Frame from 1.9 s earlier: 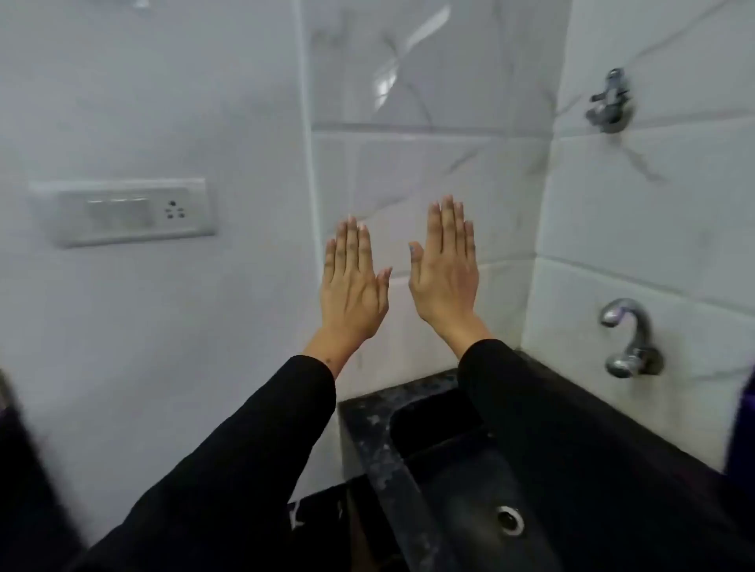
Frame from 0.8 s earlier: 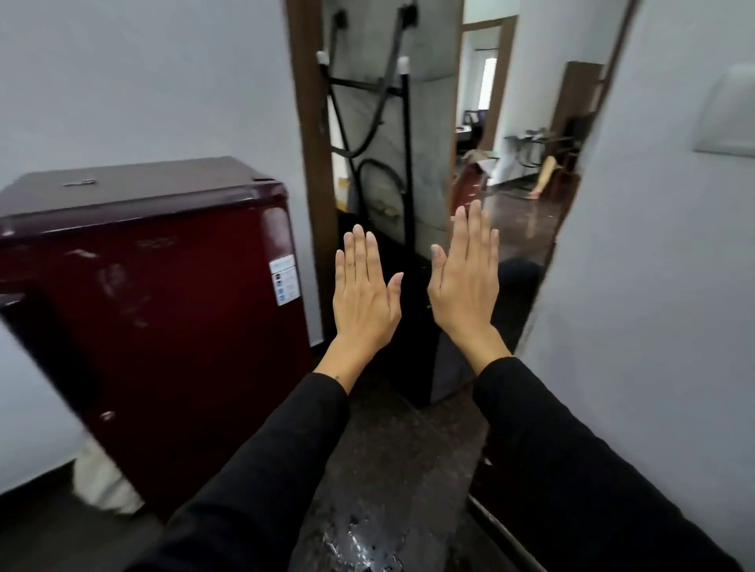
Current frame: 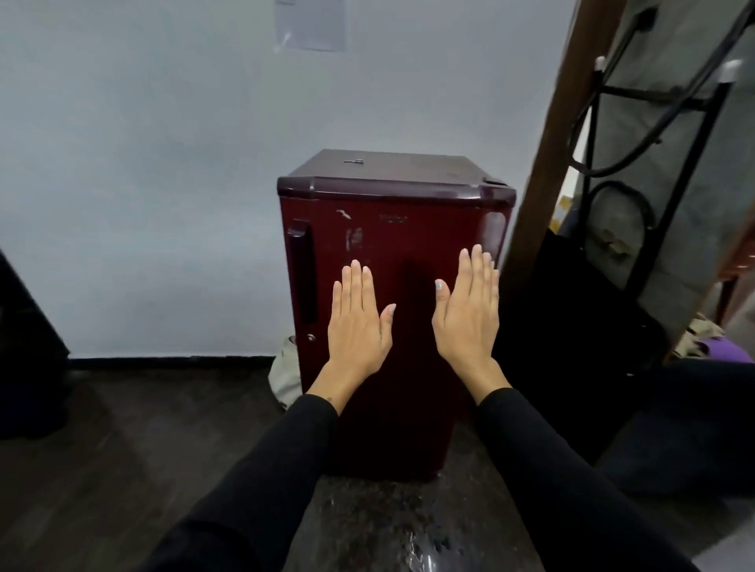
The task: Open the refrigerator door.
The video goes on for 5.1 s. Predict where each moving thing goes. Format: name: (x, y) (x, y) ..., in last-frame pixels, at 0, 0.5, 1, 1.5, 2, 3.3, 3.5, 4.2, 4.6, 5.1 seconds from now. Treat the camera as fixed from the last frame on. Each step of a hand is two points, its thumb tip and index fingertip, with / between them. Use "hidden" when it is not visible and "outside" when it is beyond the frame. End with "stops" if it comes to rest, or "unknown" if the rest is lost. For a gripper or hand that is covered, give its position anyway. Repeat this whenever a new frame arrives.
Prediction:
maroon refrigerator door: (395, 336) (395, 336) (384, 301) (395, 303) (402, 309) (411, 335) (408, 347) (420, 388) (448, 413) (480, 407)
left hand: (389, 302)/(361, 270) (307, 245)/(285, 221) (300, 195)/(285, 173) (309, 190)/(295, 170) (309, 191)/(295, 171) (309, 215)/(287, 190) (315, 225)/(292, 199) (391, 286)/(367, 250) (490, 342)/(472, 290) (447, 351)/(438, 321)
right hand: (442, 279)/(467, 253) (337, 246)/(361, 235) (288, 240)/(313, 244) (287, 249)/(293, 251) (288, 255)/(294, 256) (290, 292)/(296, 284) (298, 307)/(303, 297) (394, 383)/(390, 371) (484, 403)/(478, 389) (589, 426)/(578, 401)

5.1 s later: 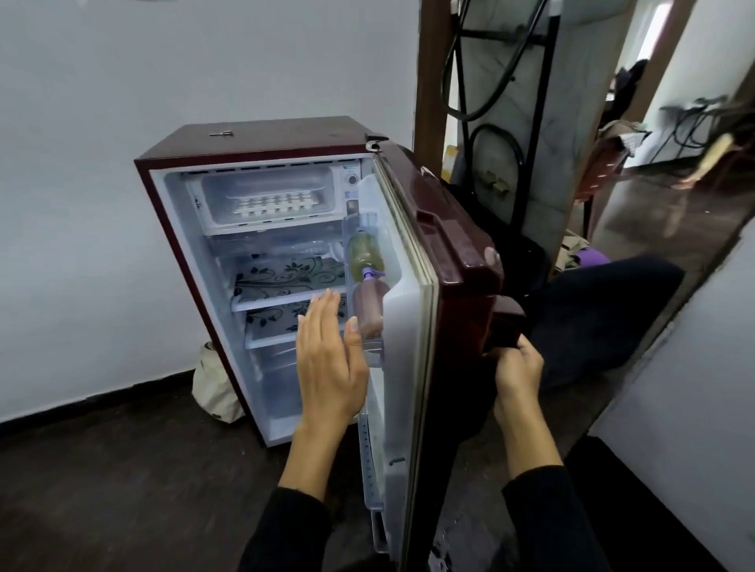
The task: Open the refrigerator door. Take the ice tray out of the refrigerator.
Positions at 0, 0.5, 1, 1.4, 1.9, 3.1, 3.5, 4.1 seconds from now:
maroon refrigerator door: (413, 360) (499, 337) stops
left hand: (349, 319)/(337, 290) (386, 295)/(378, 265) (413, 301)/(412, 266) (444, 299)/(442, 267) (476, 295)/(468, 262) (352, 274)/(338, 270) (258, 238)/(251, 240) (238, 205)/(228, 208)
right hand: (494, 352)/(481, 332) (486, 277)/(527, 239) (405, 314)/(440, 295) (457, 311)/(485, 289) (493, 302)/(519, 280) (406, 253)/(425, 248) (346, 208)/(340, 220) (316, 189)/(316, 199)

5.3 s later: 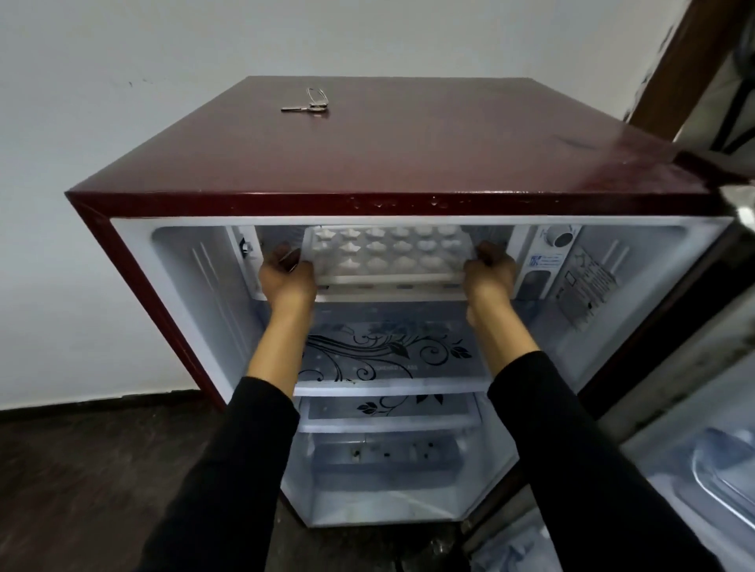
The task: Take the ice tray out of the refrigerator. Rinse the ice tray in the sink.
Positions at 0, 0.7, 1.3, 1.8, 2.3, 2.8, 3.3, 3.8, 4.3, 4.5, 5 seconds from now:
white ice tray: (387, 251) outside hidden hidden hidden hidden hidden hidden hidden hidden hidden
left hand: (304, 268)/(297, 246) (371, 527)/(349, 486) outside unknown
right hand: (475, 267)/(476, 246) outside unknown

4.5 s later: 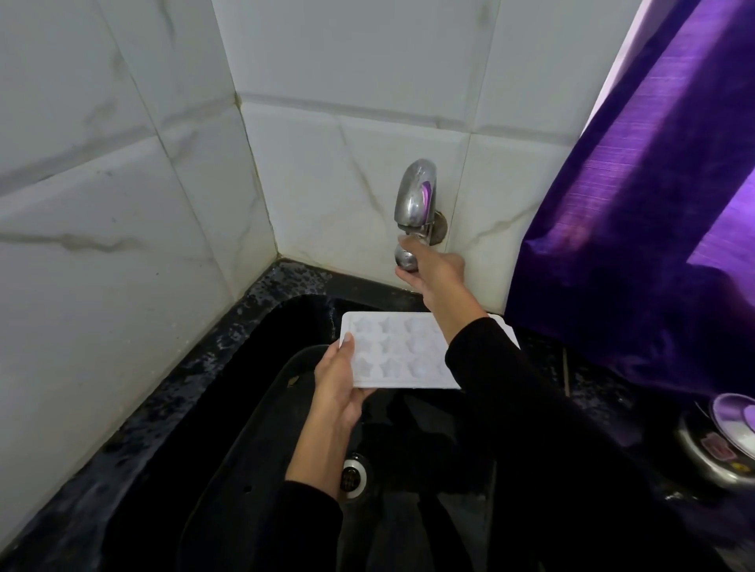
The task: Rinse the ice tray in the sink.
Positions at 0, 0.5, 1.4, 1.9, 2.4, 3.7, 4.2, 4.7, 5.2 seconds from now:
white ice tray: (427, 349) (448, 353) (432, 380) (427, 395) (412, 438) (392, 407) (385, 417) (393, 416) (424, 414)
left hand: (353, 336)/(362, 334) (363, 345)/(376, 344) (349, 374)/(358, 373) (344, 387)/(355, 386) (330, 423)/(341, 422) (316, 399)/(323, 386) (304, 420)/(321, 406) (283, 399)/(324, 421) (329, 403)/(343, 408)
right hand: (394, 240)/(412, 253) (356, 340)/(367, 314) (371, 375)/(400, 342) (347, 402)/(363, 359) (396, 430)/(427, 392) (413, 396)/(434, 370) (423, 470)/(417, 383) (429, 415)/(455, 394) (521, 401)/(498, 427)

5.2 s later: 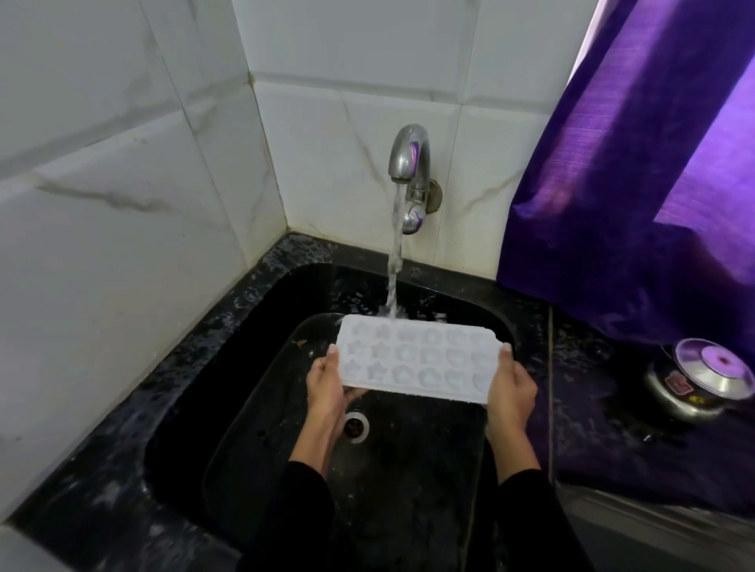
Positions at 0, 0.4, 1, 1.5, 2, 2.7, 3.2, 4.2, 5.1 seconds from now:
white ice tray: (419, 359) (442, 355) (445, 352) (401, 351) (368, 352) (323, 338) (356, 321) (388, 321) (390, 411)
left hand: (335, 349)/(347, 355) (359, 338)/(375, 343) (371, 334)/(379, 337) (331, 340)/(335, 344) (296, 346)/(303, 356) (249, 342)/(261, 346) (287, 324)/(298, 324) (319, 317)/(331, 317) (291, 408)/(312, 406)
right hand: (504, 346)/(484, 370) (527, 358)/(507, 357) (535, 357)/(516, 355) (486, 343)/(469, 348) (445, 332)/(435, 340) (394, 313)/(394, 315) (428, 292)/(435, 300) (410, 205)/(406, 213) (484, 369)/(459, 396)

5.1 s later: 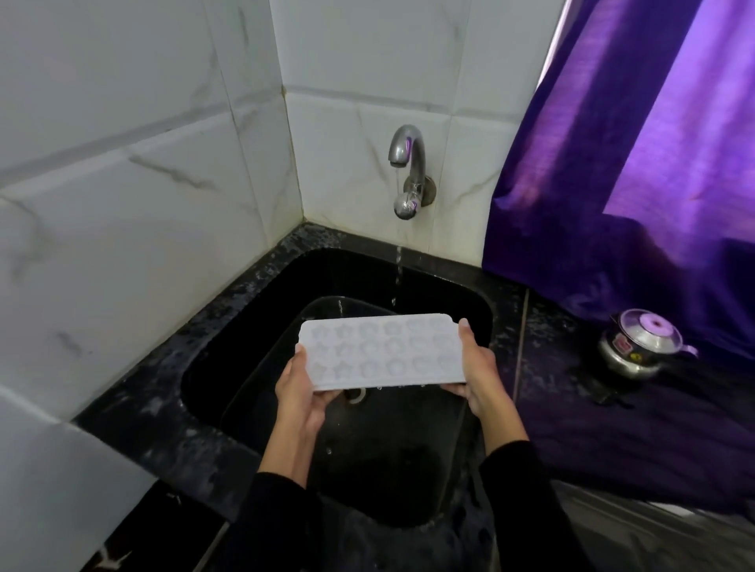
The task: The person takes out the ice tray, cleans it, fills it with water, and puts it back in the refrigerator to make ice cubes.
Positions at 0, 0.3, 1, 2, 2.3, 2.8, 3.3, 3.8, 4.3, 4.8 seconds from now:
white ice tray: (382, 351) (385, 367) (382, 375) (384, 374) stops
left hand: (304, 344)/(319, 347) (302, 354)/(328, 355) (285, 369)/(308, 365) (290, 368)/(310, 364) (289, 365)/(310, 361) stops
right hand: (459, 321)/(439, 343) (465, 343)/(448, 366) (469, 358)/(437, 336) (471, 361)/(436, 345) (458, 355)/(441, 345) (451, 353)/(425, 328) (457, 367)/(411, 335) (458, 366)/(416, 347) (439, 358)/(408, 326) (434, 365)/(388, 336)

